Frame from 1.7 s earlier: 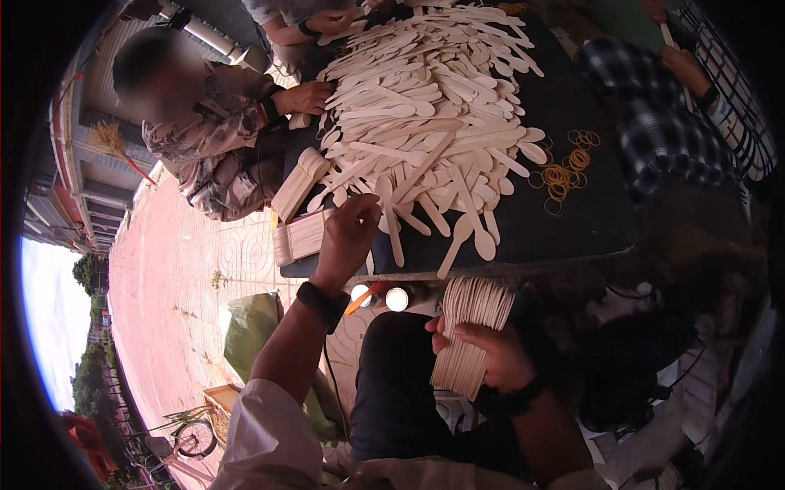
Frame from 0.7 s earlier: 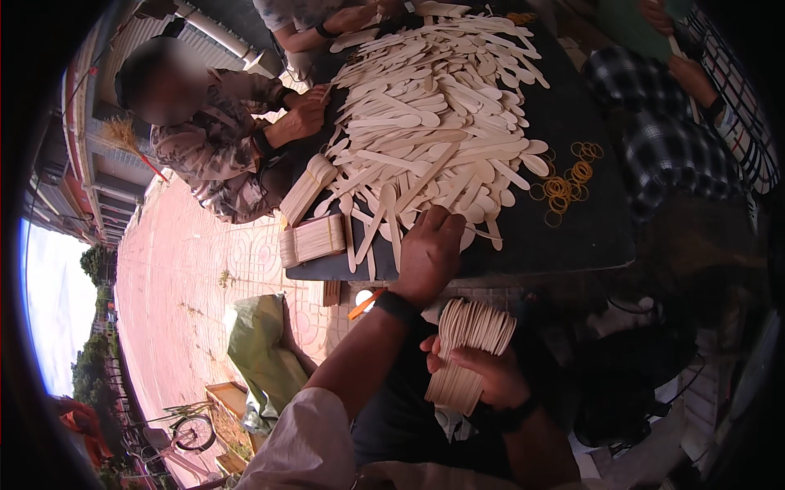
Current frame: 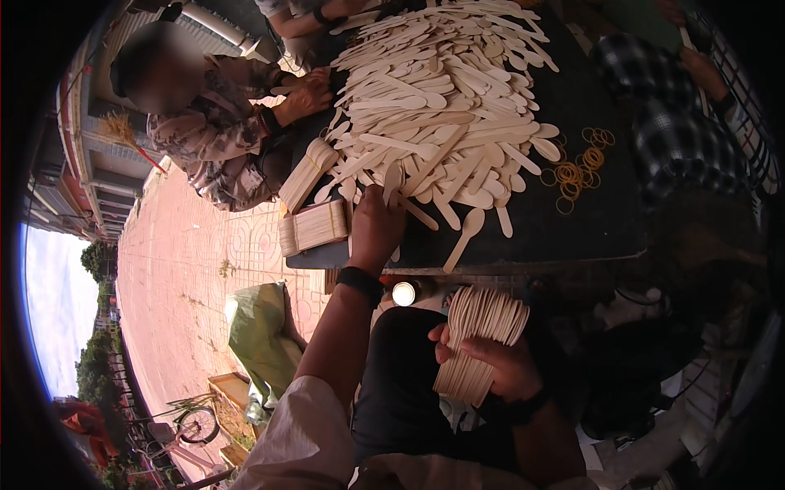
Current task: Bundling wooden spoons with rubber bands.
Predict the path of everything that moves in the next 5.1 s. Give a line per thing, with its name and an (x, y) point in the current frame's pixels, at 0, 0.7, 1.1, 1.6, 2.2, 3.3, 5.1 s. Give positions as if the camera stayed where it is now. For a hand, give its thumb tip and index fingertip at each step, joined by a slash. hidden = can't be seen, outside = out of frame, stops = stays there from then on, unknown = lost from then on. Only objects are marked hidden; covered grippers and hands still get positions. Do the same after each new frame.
thick stack of wooden spoons: (480, 342) (485, 341) (484, 342) (485, 343) (486, 342) (462, 374) (409, 450)
small handful of wooden spoons: (392, 186) (369, 183) (388, 176) (456, 213) (402, 191) (346, 377) (372, 433)
left hand: (403, 202)/(391, 199) (369, 191)/(367, 189) (397, 190)/(390, 185) (445, 215)/(456, 201) (413, 191)/(409, 185) (384, 391)/(387, 390) (393, 441)/(392, 414)
right hand: (470, 341)/(457, 309) (475, 343)/(460, 317) (471, 343)/(457, 317) (470, 349)/(456, 308) (473, 346)/(459, 314) (462, 369)/(441, 346) (404, 450)/(405, 419)

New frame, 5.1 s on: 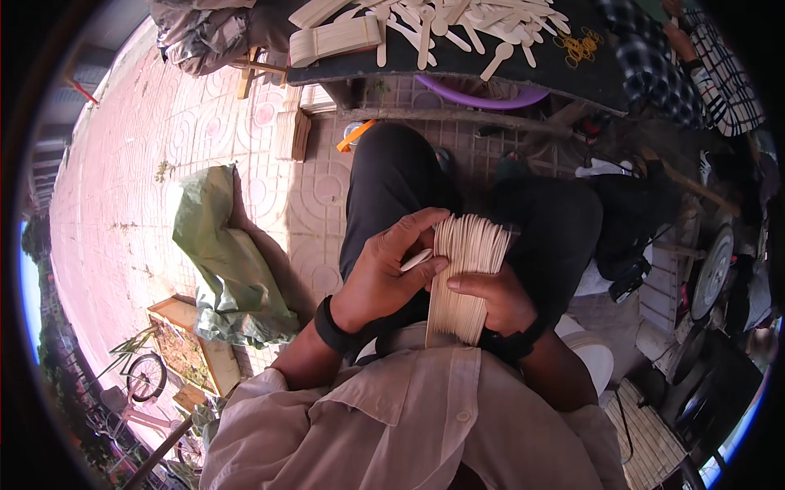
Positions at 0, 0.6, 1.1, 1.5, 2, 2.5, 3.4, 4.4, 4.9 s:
left hand: (446, 264)/(444, 220) (448, 279)/(449, 218) (457, 273)/(459, 213) (420, 202)/(450, 211) (417, 213)/(451, 219) (419, 217)/(446, 220) (429, 222)/(445, 216) (452, 284)/(451, 205) (451, 264)/(455, 219)
right hand: (457, 279)/(445, 241) (470, 288)/(440, 256) (468, 281)/(444, 255) (458, 268)/(443, 245) (453, 272)/(440, 247) (451, 273)/(439, 246) (446, 278)/(433, 254) (470, 272)/(444, 249) (467, 281)/(441, 259)

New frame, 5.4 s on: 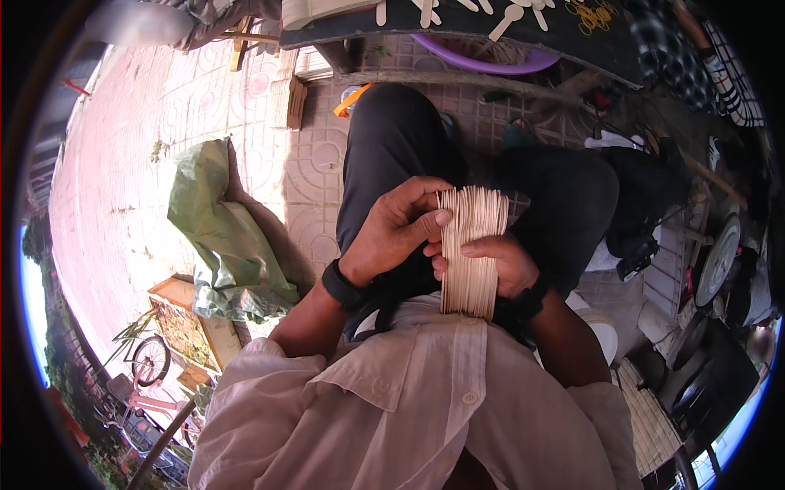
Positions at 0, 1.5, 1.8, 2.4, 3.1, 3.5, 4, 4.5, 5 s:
thick stack of wooden spoons: (471, 250) (496, 201) (508, 192) (501, 209) (485, 237) (483, 245) (477, 248) (474, 252) (470, 264)
left hand: (450, 218)/(455, 194) (486, 243)/(486, 240) (481, 245)/(483, 249) (467, 231)/(467, 238) (479, 224)/(484, 167) (478, 231)/(486, 183) (478, 231)/(487, 193) (489, 235)/(490, 203) (499, 252)/(497, 224)
right hand: (469, 248)/(442, 223) (501, 188)/(483, 171) (520, 178)/(498, 158) (506, 199)/(486, 180) (482, 237)/(463, 211) (476, 246)/(457, 216) (473, 255)/(448, 227) (466, 261)/(442, 238) (453, 270)/(431, 252)

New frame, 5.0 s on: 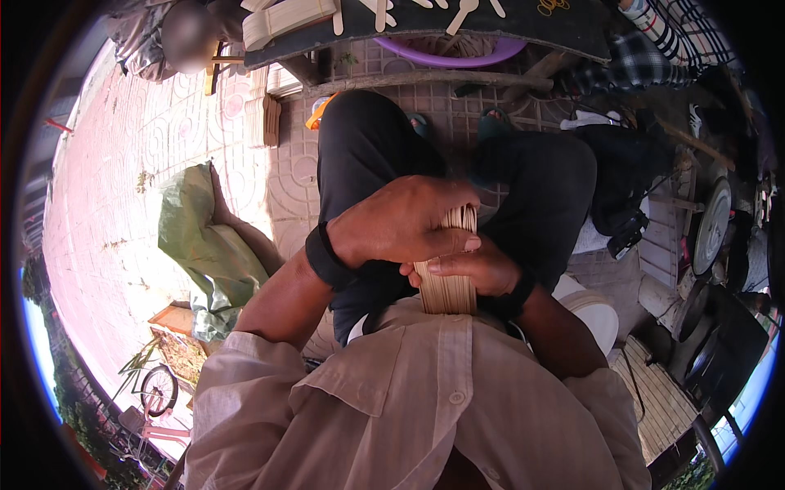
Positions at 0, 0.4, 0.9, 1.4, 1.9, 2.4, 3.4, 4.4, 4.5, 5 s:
thick stack of wooden spoons: (449, 260) (447, 282) (451, 260) (505, 197) (504, 183) (507, 145) (568, 92) (566, 95) (567, 97) (535, 137)
single wooden spoon: hidden hidden hidden hidden hidden hidden hidden outside outside (498, 117)
left hand: (476, 244)/(471, 217) (479, 251)/(459, 237) (487, 221)/(470, 210) (478, 234)/(475, 247) (467, 212)/(465, 228) (459, 162)/(459, 174) outside outside outside (503, 126)/(505, 113)
right hand: (434, 268)/(411, 252) (430, 284)/(412, 274) (439, 260)/(421, 252) (509, 183)/(485, 170) (506, 169)/(485, 156) (510, 137)/(486, 122) (572, 94)/(546, 77) (571, 95)/(546, 77) (572, 96)/(547, 77) (535, 134)/(518, 106)

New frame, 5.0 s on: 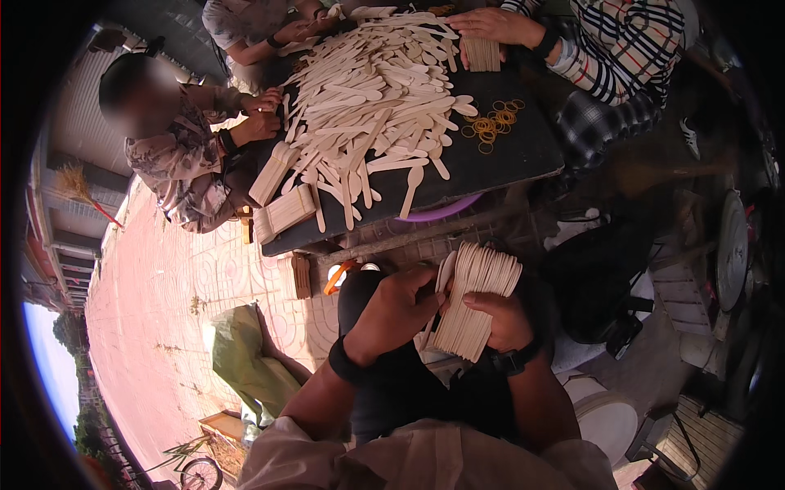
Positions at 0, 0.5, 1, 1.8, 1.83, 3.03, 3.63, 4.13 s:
thick stack of wooden spoons: (473, 300) (449, 388) (447, 385) (437, 377) (437, 377) (432, 375) (430, 376) (426, 378)
single wooden spoon: (438, 294) (416, 388) hidden hidden hidden hidden hidden hidden
small fanned bunch of wooden spoons: hidden hidden (425, 424) (419, 423) (419, 422) (415, 423) (408, 420) (404, 420)
left hand: (442, 301)/(445, 287) (423, 389)/(426, 374) (422, 405)/(418, 399) (427, 400)/(413, 382) (426, 399)/(412, 381) (420, 394)/(417, 373) (424, 392)/(423, 365) (411, 387)/(402, 346)
right hand: (471, 299)/(457, 275) (445, 393)/(427, 370) (439, 404)/(429, 374) (430, 385)/(419, 366) (430, 385)/(419, 366) (426, 384)/(419, 364) (423, 388)/(416, 371) (421, 389)/(414, 369)

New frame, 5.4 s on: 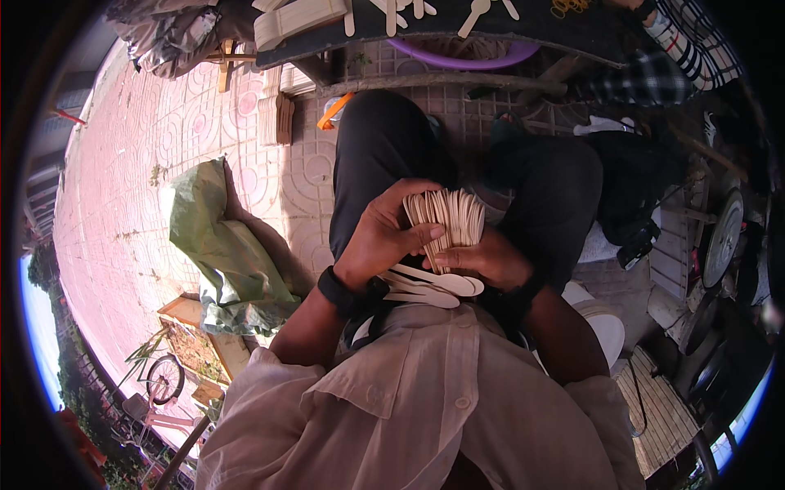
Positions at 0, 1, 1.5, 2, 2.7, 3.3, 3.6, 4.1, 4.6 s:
thick stack of wooden spoons: (451, 229) (461, 232) (455, 232) (458, 237) (460, 242) (469, 240) (487, 215) stops
small fanned bunch of wooden spoons: (426, 287) (396, 236) (408, 177) (423, 183) (436, 192) (436, 193) (451, 213) (436, 211) (438, 209)
left hand: (443, 229)/(441, 191) (396, 272)/(401, 265) (451, 223)/(450, 202) (453, 228)/(446, 201) (449, 242)/(447, 213) (460, 243)/(460, 215) (469, 264)/(464, 227) (462, 259)/(464, 241) (458, 237)/(450, 250)
right hand: (441, 255)/(426, 224) (450, 235)/(438, 217) (450, 236)/(436, 204) (451, 243)/(437, 213) (452, 254)/(441, 214) (458, 253)/(443, 224) (471, 218)/(461, 191) (471, 207)/(463, 181) (475, 197)/(461, 178)

